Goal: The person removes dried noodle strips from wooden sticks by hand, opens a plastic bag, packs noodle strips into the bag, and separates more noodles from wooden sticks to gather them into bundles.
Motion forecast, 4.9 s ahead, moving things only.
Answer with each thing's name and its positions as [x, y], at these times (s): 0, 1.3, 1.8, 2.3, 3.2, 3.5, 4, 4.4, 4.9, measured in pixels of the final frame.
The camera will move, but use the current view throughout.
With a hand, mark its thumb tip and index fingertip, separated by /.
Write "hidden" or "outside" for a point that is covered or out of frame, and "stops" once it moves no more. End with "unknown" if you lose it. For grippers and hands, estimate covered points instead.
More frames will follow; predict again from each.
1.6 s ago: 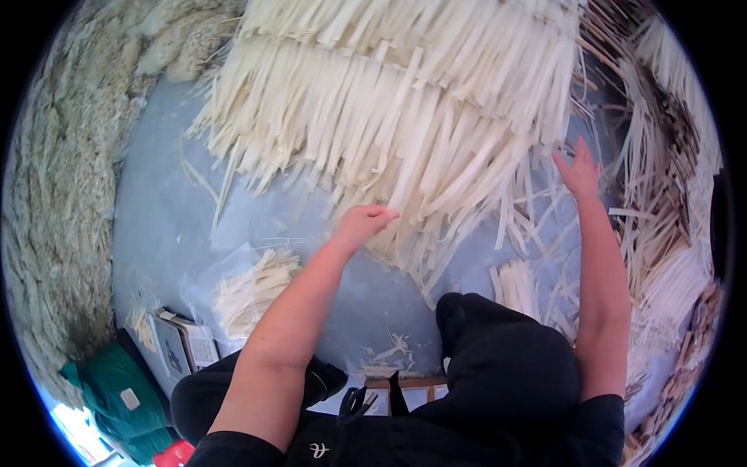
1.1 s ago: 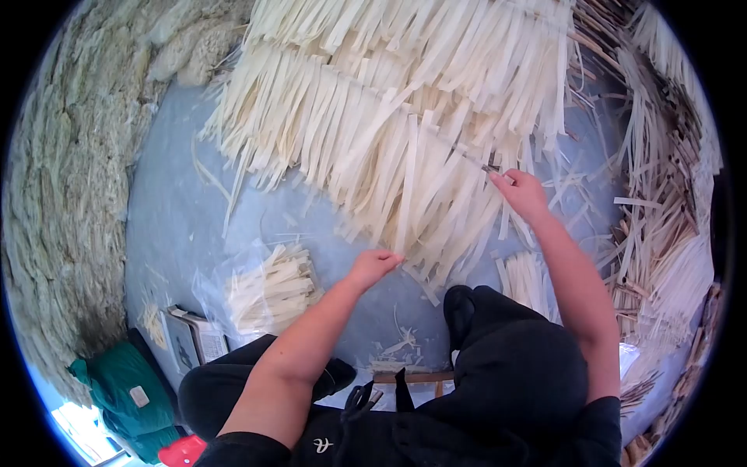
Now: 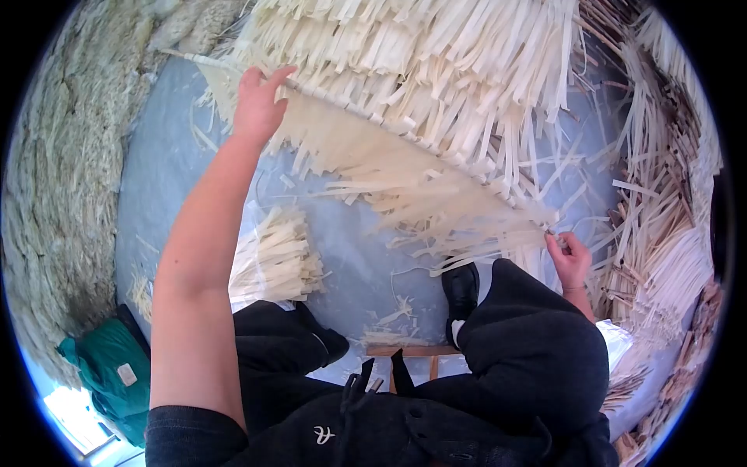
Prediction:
long wooden stick: [373, 120] [381, 166] [387, 165] [387, 163] [372, 164] [352, 161] [357, 167] [367, 160] [350, 159]
row of long folded dried noodle strips: [373, 163] [399, 191] [403, 189] [409, 186] [394, 186] [375, 183] [380, 186] [389, 180] [374, 177]
left hand: [278, 107]/[290, 76] [253, 155]/[266, 142] [265, 164]/[277, 153] [252, 164]/[264, 152] [259, 160]/[269, 151] [238, 165]/[248, 155] [252, 168]/[262, 152] [270, 162]/[281, 148] [283, 161]/[292, 146]
right hand: [550, 239]/[559, 240] [561, 202]/[572, 203] [560, 193]/[568, 200] [563, 204]/[575, 189] [554, 197]/[561, 194] [524, 190]/[537, 184] [538, 184]/[549, 187] [528, 182]/[541, 171] [512, 189]/[529, 168]

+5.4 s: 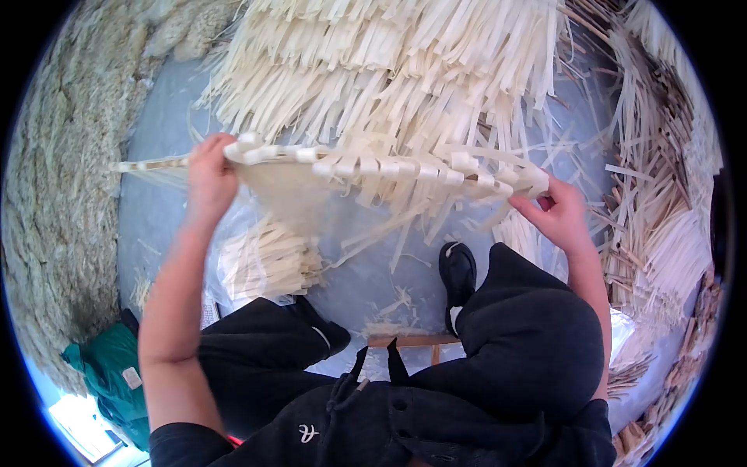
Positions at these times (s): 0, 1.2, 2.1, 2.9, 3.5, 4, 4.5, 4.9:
long wooden stick: [333, 163] [358, 128] [419, 155] [443, 176] [452, 212] [524, 222] [532, 236] [581, 273]
row of long folded dried noodle strips: [362, 179] [357, 163] [355, 164] [343, 164] [348, 172] [346, 172] [345, 180] [356, 182]
left hand: [223, 163]/[238, 145] [418, 193]/[429, 170] [425, 164]/[431, 162] [430, 175]/[438, 173] [430, 201]/[438, 198] [422, 192]/[424, 185] [416, 196]/[422, 190] [438, 207]/[446, 186]
right hand: [517, 197]/[528, 173] [479, 205]/[483, 206] [551, 227]/[554, 221] [509, 215]/[516, 210] [459, 221]/[459, 219] [543, 235]/[552, 234] [548, 250]/[557, 251] [613, 293]/[620, 299]

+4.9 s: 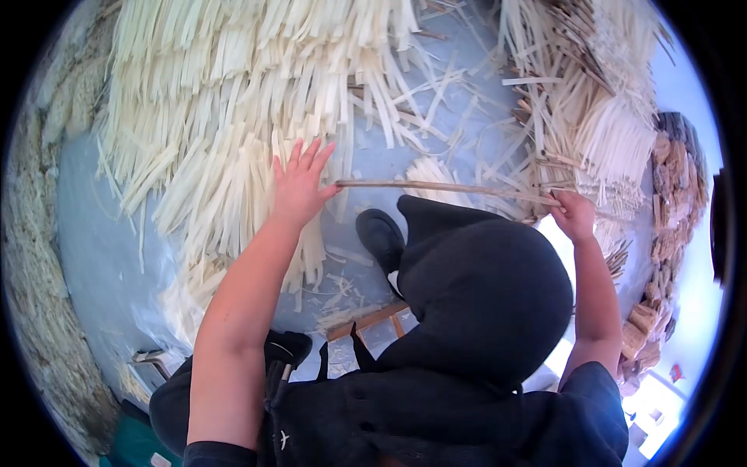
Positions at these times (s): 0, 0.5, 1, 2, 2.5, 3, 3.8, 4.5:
long wooden stick: [508, 194] [683, 257] [650, 326] hidden hidden hidden hidden hidden
row of long folded dried noodle strips: [239, 193] [402, 369] [402, 369] [402, 369] hidden hidden hidden hidden
left hand: [325, 185]/[326, 161] [518, 246]/[492, 228] [609, 369]/[611, 345] [596, 244]/[581, 215] [600, 236]/[587, 212] [591, 241]/[580, 220] [584, 246]/[575, 224] [585, 253]/[579, 236]
right hand: [552, 201]/[562, 204] [699, 252]/[712, 250] [616, 320]/[617, 313] [470, 264]/[471, 256] [472, 281]/[481, 285] [447, 298]/[453, 295] [510, 234]/[508, 231] [439, 254]/[438, 249]

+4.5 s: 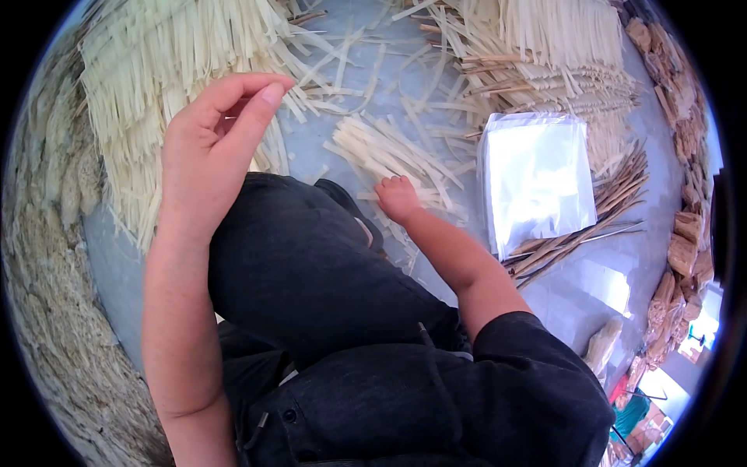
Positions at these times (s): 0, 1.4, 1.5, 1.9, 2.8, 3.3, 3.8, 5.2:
small bundle of short dried noodle strips: [391, 161] [384, 167] [384, 179] [389, 182] stops
left hand: [273, 93]/[282, 84] [298, 85]/[311, 77] [300, 85]/[311, 77] [299, 72]/[312, 64] [363, 69]/[374, 61] [326, 73]/[335, 68] [300, 88]/[311, 83] [298, 91]/[307, 85]
right hand: [382, 199]/[381, 195] [388, 199]/[400, 155] [392, 207]/[402, 163] [433, 147]/[451, 127] [444, 165]/[441, 161] [438, 131]/[442, 118] [464, 174]/[460, 173] [408, 170]/[414, 161]

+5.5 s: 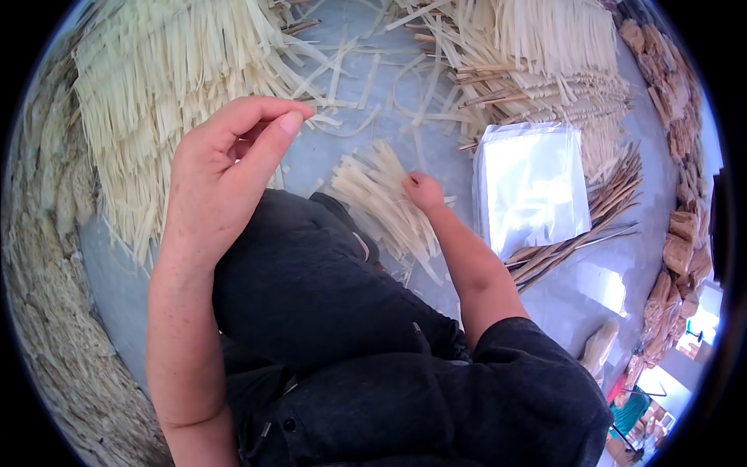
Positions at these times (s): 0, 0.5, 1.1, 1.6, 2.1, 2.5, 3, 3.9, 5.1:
small bundle of short dried noodle strips: [385, 198] [385, 198] [385, 198] [385, 198] [385, 198] [385, 198] [386, 194] [357, 187] [357, 187]
left hand: [291, 122]/[300, 114] [295, 127]/[304, 119] [302, 123]/[311, 115] [307, 123]/[315, 115] [302, 126]/[310, 117] [304, 127]/[312, 118] [298, 130]/[306, 121] [233, 59]/[256, 51] [241, 99]/[264, 81]
right hand: [405, 185]/[408, 177] [394, 187]/[396, 179] [421, 159]/[433, 149] [416, 176]/[416, 174] [405, 164]/[407, 158] [392, 198]/[386, 183] [384, 229]/[390, 225] [349, 134]/[367, 123] [375, 170]/[373, 158]

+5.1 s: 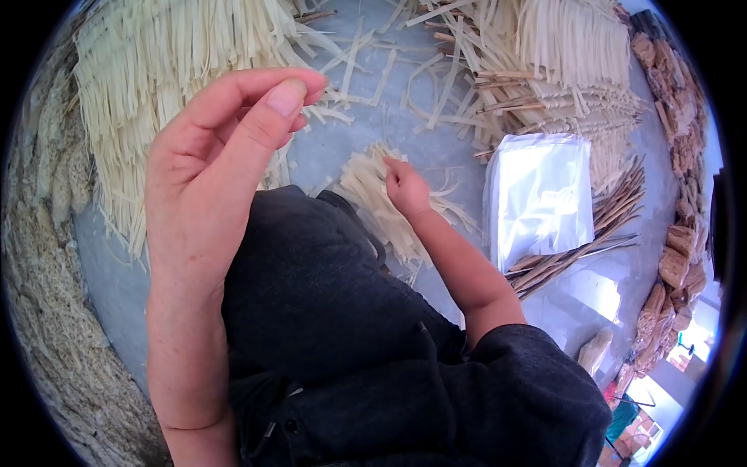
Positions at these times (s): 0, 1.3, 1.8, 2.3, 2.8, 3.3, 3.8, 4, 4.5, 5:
small bundle of short dried noodle strips: [388, 201] [388, 201] [388, 201] [388, 201] [388, 201] [399, 196] [399, 194] [399, 189] [396, 192] [392, 186]
left hand: [280, 99]/[306, 78] [347, 175]/[336, 163] [341, 142]/[340, 136] [343, 102]/[340, 98] [350, 138]/[349, 130] [317, 144]/[324, 142] [319, 144]/[323, 142] [321, 143]/[325, 141] [321, 144]/[325, 142] [304, 320]/[299, 236]
right hand: [389, 173]/[388, 160] [377, 209]/[376, 214] [381, 146]/[388, 142] [380, 133]/[383, 132] [393, 124]/[401, 125] [375, 224]/[394, 173] [390, 212]/[409, 164] [393, 211]/[412, 163] [395, 206]/[409, 177] [404, 190]/[416, 157]

